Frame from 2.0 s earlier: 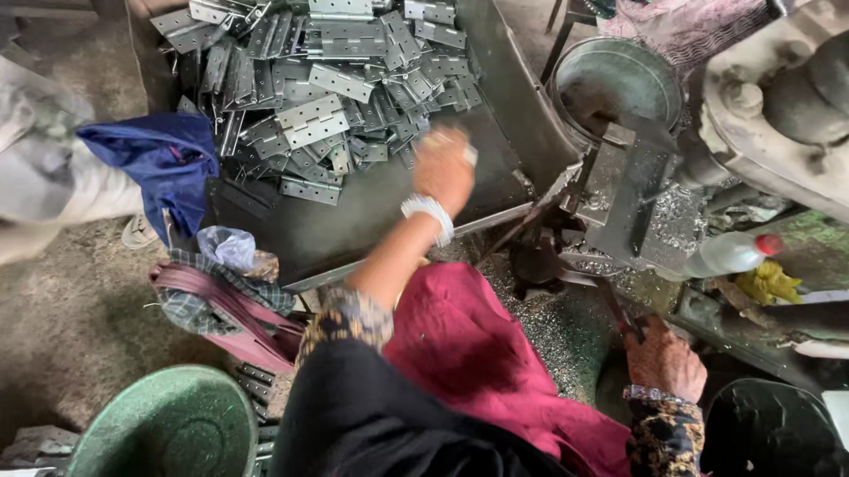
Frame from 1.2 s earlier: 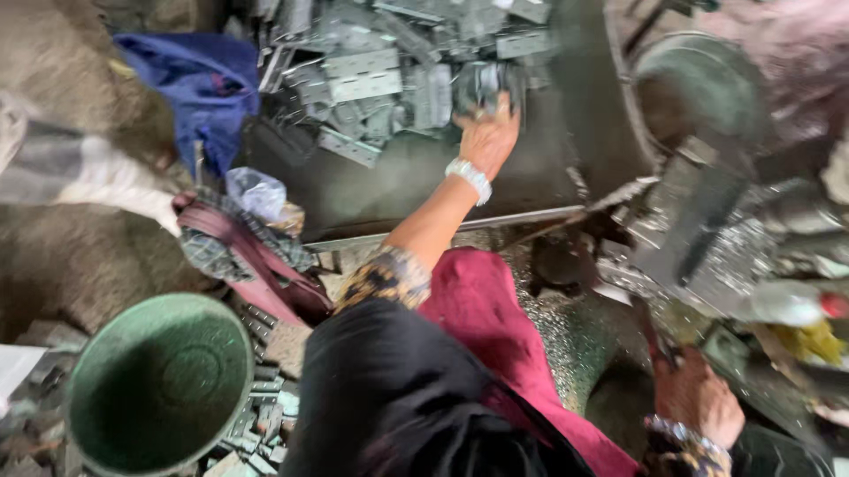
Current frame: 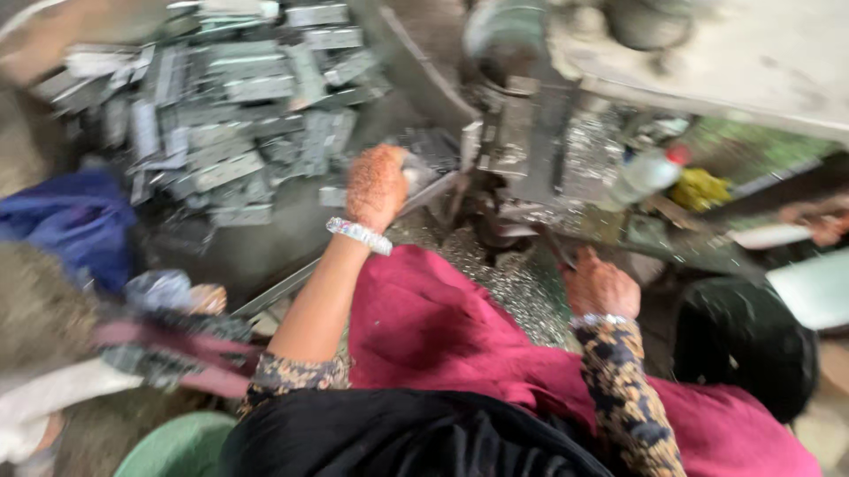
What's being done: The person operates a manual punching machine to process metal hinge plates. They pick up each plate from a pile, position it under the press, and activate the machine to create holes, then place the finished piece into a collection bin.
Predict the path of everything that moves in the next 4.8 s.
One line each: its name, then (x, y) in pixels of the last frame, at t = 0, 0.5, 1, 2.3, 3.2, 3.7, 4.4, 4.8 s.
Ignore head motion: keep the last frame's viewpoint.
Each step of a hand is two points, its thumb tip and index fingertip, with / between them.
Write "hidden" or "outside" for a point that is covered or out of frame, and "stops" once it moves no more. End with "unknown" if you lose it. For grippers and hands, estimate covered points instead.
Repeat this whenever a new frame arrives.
bent metal press lever: (552, 241) (555, 256) (547, 277) (548, 270) (554, 258) (552, 268) stops
steel hinge plate: (415, 170) (538, 164) (542, 168) (550, 137) hidden hidden hidden hidden
steel hinge plate: hidden hidden hidden hidden (540, 181) (545, 174) (546, 163) (551, 157)
left hand: (409, 165)/(414, 163) (545, 205)/(535, 201) (548, 196)/(541, 172) (547, 169)/(544, 155) (544, 215)/(532, 189) (552, 204)/(542, 178) (551, 188)/(547, 167) (551, 191)/(545, 164)
right hand: (561, 268)/(583, 266) (556, 277)/(577, 268) (547, 296)/(566, 299) (548, 296)/(567, 299) (554, 272)/(577, 265) (551, 287)/(574, 290) (546, 298)/(566, 303) (549, 297)/(571, 302)

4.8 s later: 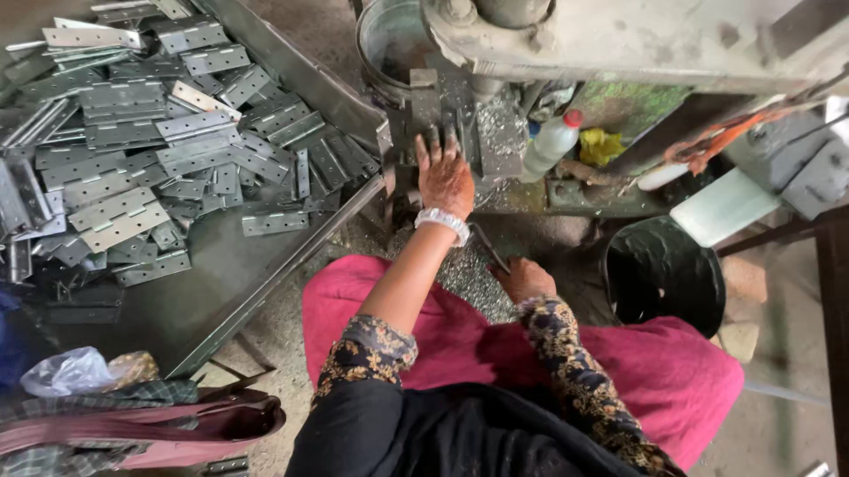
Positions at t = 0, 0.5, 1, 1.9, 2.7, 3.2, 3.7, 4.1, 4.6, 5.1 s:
bent metal press lever: (484, 242) (481, 244) (484, 241) (473, 206) (484, 222) (483, 228) (480, 249) (483, 244) stops
steel hinge plate: (458, 127) (453, 126) (455, 108) (450, 99) (450, 99) (450, 99) hidden hidden hidden hidden
steel hinge plate: hidden hidden hidden hidden (457, 158) (453, 152) (453, 144) (454, 133) (452, 122) (453, 111)
left hand: (466, 160)/(455, 136) (457, 161)/(452, 132) (459, 149)/(451, 136) (296, 118)/(286, 96) (455, 156)/(452, 123) (471, 183)/(454, 173) (472, 170)/(454, 148) (464, 165)/(451, 148) (458, 161)/(452, 146) (457, 151)/(451, 130)
right hand: (490, 266)/(512, 266) (486, 270)/(503, 270) (490, 265)/(508, 265) (496, 230)/(513, 213) (497, 243)/(515, 224) (484, 244)/(509, 238) (485, 277)/(502, 275) (490, 268)/(512, 268) (482, 266)/(499, 262) (487, 270)/(512, 265)

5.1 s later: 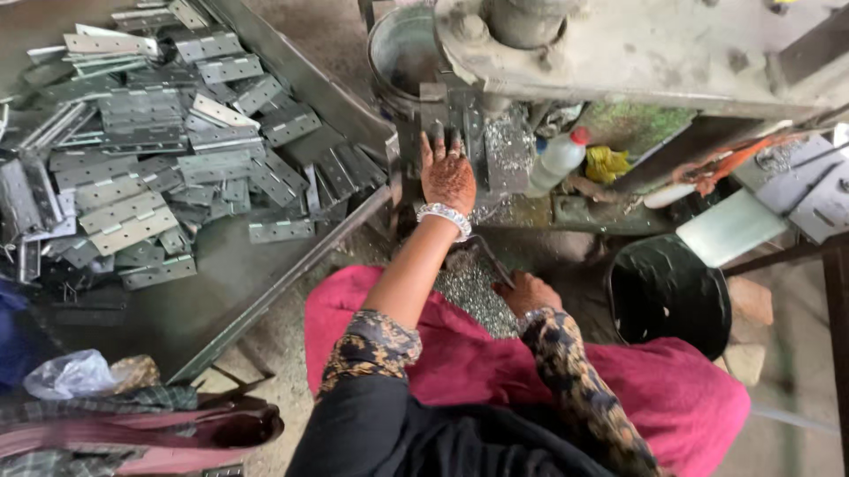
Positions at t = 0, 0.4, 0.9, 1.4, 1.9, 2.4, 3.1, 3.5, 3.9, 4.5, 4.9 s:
bent metal press lever: (488, 254) (488, 260) (485, 230) (483, 231) (487, 261) (486, 260) (491, 241) (489, 249) (478, 222) stops
steel hinge plate: hidden hidden (471, 161) (462, 166) (464, 152) (462, 143) (461, 120) stops
steel hinge plate: hidden hidden hidden hidden hidden hidden hidden hidden (330, 152) (355, 161) (389, 166)
left hand: (467, 166)/(462, 146) (463, 148)/(458, 130) (467, 188)/(477, 172) (481, 195)/(463, 163) (477, 179)/(456, 153) (476, 175)/(465, 155) (467, 155)/(461, 146) (469, 161)/(461, 134) (349, 169)/(348, 134) (358, 166)/(356, 169) (383, 177)/(388, 176)
right hand: (494, 285)/(519, 281) (489, 292)/(504, 285) (504, 232)/(520, 218) (493, 253)/(514, 238) (491, 280)/(509, 280) (489, 278)/(509, 281) (499, 267)/(521, 266) (497, 278)/(520, 271) (501, 225)/(518, 222) (501, 234)/(521, 223) (498, 238)/(518, 228)

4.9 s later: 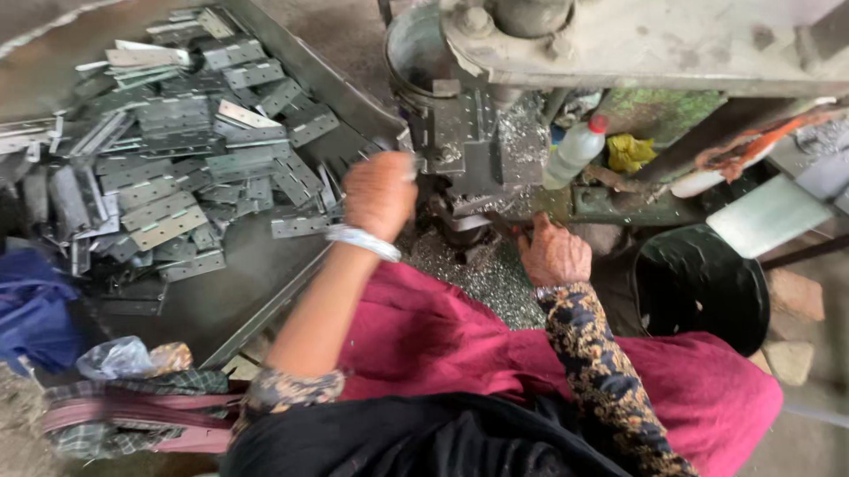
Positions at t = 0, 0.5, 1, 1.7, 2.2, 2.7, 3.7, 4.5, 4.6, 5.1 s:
bent metal press lever: (499, 221) (509, 234) (505, 250) (504, 258) (503, 251) (501, 245) (504, 240) (501, 256) (499, 254) (500, 246)
steel hinge plate: (409, 167) (479, 153) (473, 154) (469, 151) (469, 128) hidden hidden hidden hidden hidden
left hand: (403, 178)/(408, 177) (494, 178)/(478, 163) (490, 181)/(476, 160) (482, 177)/(473, 165) (478, 161)/(471, 149) (477, 160)/(471, 151) (491, 180)/(473, 168) (483, 173)/(474, 157) (481, 170)/(472, 154) (477, 158)/(471, 147)
right hand: (519, 236)/(539, 225) (518, 252)/(536, 242) (518, 277)/(521, 268) (508, 281)/(528, 281) (506, 275)/(531, 272) (507, 264)/(530, 246) (505, 254)/(529, 240) (503, 278)/(522, 278) (505, 277)/(527, 278) (507, 274)/(529, 268)

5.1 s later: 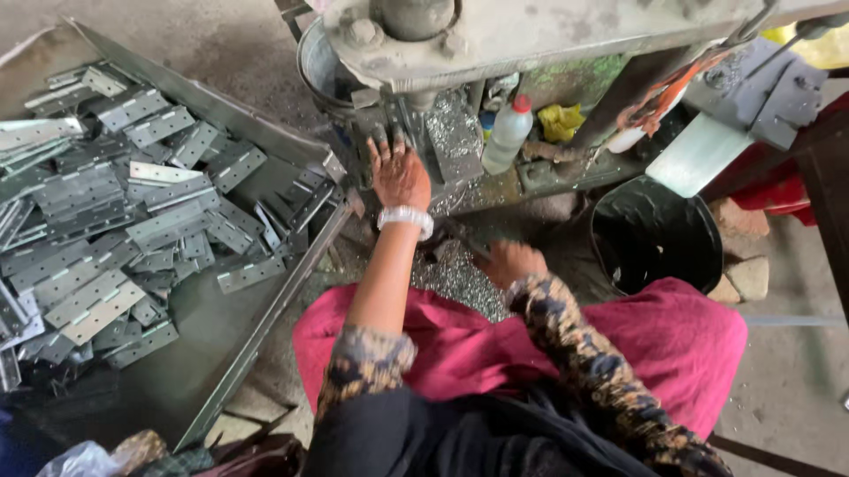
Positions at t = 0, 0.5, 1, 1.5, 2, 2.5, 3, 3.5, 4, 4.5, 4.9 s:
bent metal press lever: (463, 238) (459, 236) (452, 225) (455, 230) (453, 230) (431, 230) (444, 231) (455, 230) (460, 241) (463, 243) (450, 221)
steel hinge plate: hidden hidden (319, 202) (407, 171) (403, 156) (390, 155) (398, 151) (397, 132) (397, 129) (394, 121) hidden
left hand: (416, 157)/(408, 147) (401, 185)/(399, 167) (307, 204)/(304, 198) (429, 199)/(406, 177) (430, 177)/(404, 162) (406, 174)/(383, 170) (413, 181)/(409, 167) (415, 158)/(402, 143) (414, 158)/(404, 139) (414, 147)/(405, 134) (411, 202)/(414, 189)
right hand: (475, 265)/(496, 253) (481, 264)/(497, 251) (466, 241)/(486, 226) (470, 243)/(479, 243) (458, 250)/(484, 241) (470, 263)/(475, 264) (460, 259)/(479, 259) (467, 254)/(488, 253) (470, 270)/(487, 265) (468, 272)/(487, 267) (458, 239)/(479, 221)

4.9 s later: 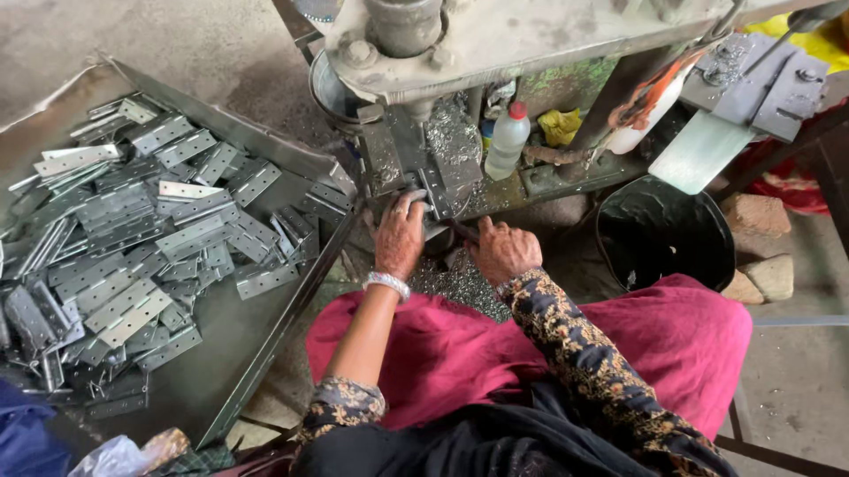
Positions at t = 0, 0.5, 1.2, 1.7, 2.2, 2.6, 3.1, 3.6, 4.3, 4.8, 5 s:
bent metal press lever: (459, 229) (461, 229) (475, 250) (472, 249) (473, 248) (475, 247) (471, 238) (478, 244) (467, 228) (467, 232) (466, 235)
steel hinge plate: (424, 191) (416, 177) (416, 160) (413, 159) (413, 150) (411, 149) (406, 131) stops
folded steel hinge plate: (267, 281) (267, 281) (267, 281) (267, 281) (267, 281) (267, 281) (267, 281) (262, 281) (256, 281) (245, 270) (246, 258)
left hand: (419, 212)/(422, 199) (437, 196)/(413, 172) (440, 174)/(412, 162) (435, 182)/(414, 166) (432, 175)/(418, 165) (428, 168)/(417, 153) (425, 165)/(417, 158) (412, 171)/(412, 151) (282, 281)/(255, 268) (264, 282)/(233, 284) (259, 257)/(227, 264)
right hand: (468, 247)/(487, 228) (469, 249)/(491, 231) (483, 270)/(500, 265) (478, 274)/(497, 269) (481, 272)/(503, 269) (482, 266)/(504, 260) (484, 266)/(503, 255) (496, 270)/(517, 257) (486, 244)/(500, 224) (482, 247)/(496, 228) (478, 250)/(492, 231)

